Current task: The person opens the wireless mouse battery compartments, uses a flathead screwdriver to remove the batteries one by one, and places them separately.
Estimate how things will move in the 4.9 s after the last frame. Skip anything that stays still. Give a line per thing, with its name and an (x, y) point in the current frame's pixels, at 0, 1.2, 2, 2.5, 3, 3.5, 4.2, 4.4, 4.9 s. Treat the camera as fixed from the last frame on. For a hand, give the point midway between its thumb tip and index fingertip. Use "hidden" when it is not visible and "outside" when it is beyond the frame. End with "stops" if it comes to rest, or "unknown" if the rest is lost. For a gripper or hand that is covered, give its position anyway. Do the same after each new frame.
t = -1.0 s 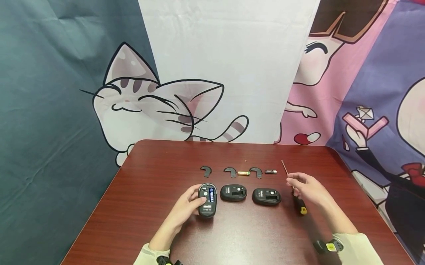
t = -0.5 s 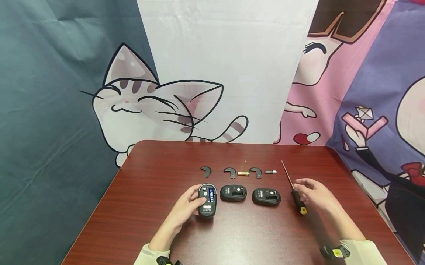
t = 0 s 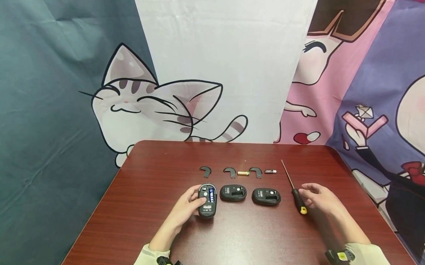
black and yellow screwdriver: (294, 191) (294, 191) (295, 191) (302, 184) (312, 172) (326, 168) (327, 170) (326, 171) (316, 173)
left hand: (204, 194) (206, 194) (206, 195) (206, 194) (205, 193) (205, 191) (207, 190) (209, 191) (214, 194)
right hand: (302, 190) (300, 199) (298, 200) (308, 192) (323, 175) (344, 163) (356, 160) (356, 160) (346, 165)

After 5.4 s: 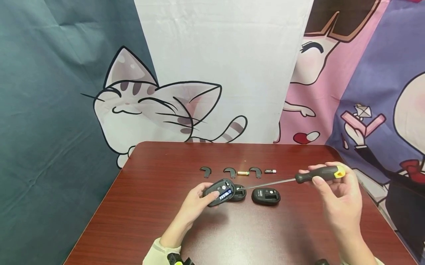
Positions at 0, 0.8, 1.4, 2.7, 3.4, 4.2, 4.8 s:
black and yellow screwdriver: (297, 179) (285, 187) (278, 191) (277, 193) (275, 190) (286, 180) (283, 183)
right hand: (322, 172) (307, 182) (298, 191) (297, 197) (293, 188) (310, 173) (305, 176)

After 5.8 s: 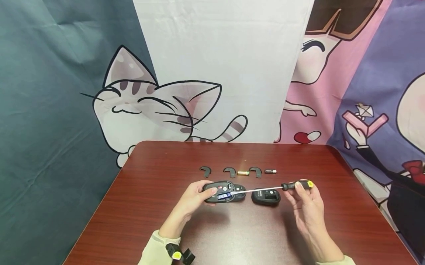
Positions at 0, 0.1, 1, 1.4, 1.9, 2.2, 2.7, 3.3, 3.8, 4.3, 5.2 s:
black and yellow screwdriver: (278, 187) (277, 187) (268, 191) (279, 184) (284, 174) (289, 173) (302, 174) (311, 177) (312, 181) (307, 190) (303, 196)
right hand: (300, 183) (299, 183) (291, 187) (301, 182) (302, 176) (306, 174) (317, 177) (326, 181) (322, 186) (314, 196) (305, 206)

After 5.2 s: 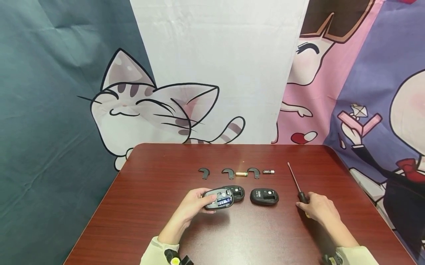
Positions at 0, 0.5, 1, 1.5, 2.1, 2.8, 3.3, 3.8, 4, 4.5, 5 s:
right hand: (303, 205) (301, 205) (302, 203) (290, 195) (268, 196) (250, 199) (243, 201) (237, 204) (237, 204) (235, 205) (236, 200)

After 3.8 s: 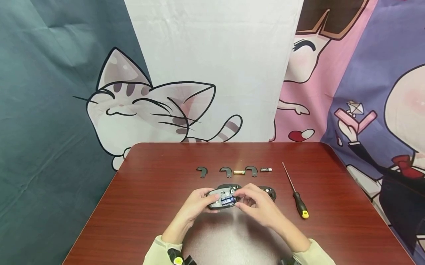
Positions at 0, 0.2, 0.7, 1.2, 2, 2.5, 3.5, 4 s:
black wireless mouse: (221, 199) (222, 199) (221, 199) (216, 197) (203, 193) stops
blue battery: (228, 200) (228, 201) (228, 201) (228, 197) (224, 180) (219, 174) (215, 174) (214, 175)
left hand: (220, 196) (221, 197) (220, 197) (213, 197) (199, 189) stops
right hand: (234, 202) (234, 203) (232, 203) (233, 198) (229, 180) (224, 175) (218, 174) (218, 176)

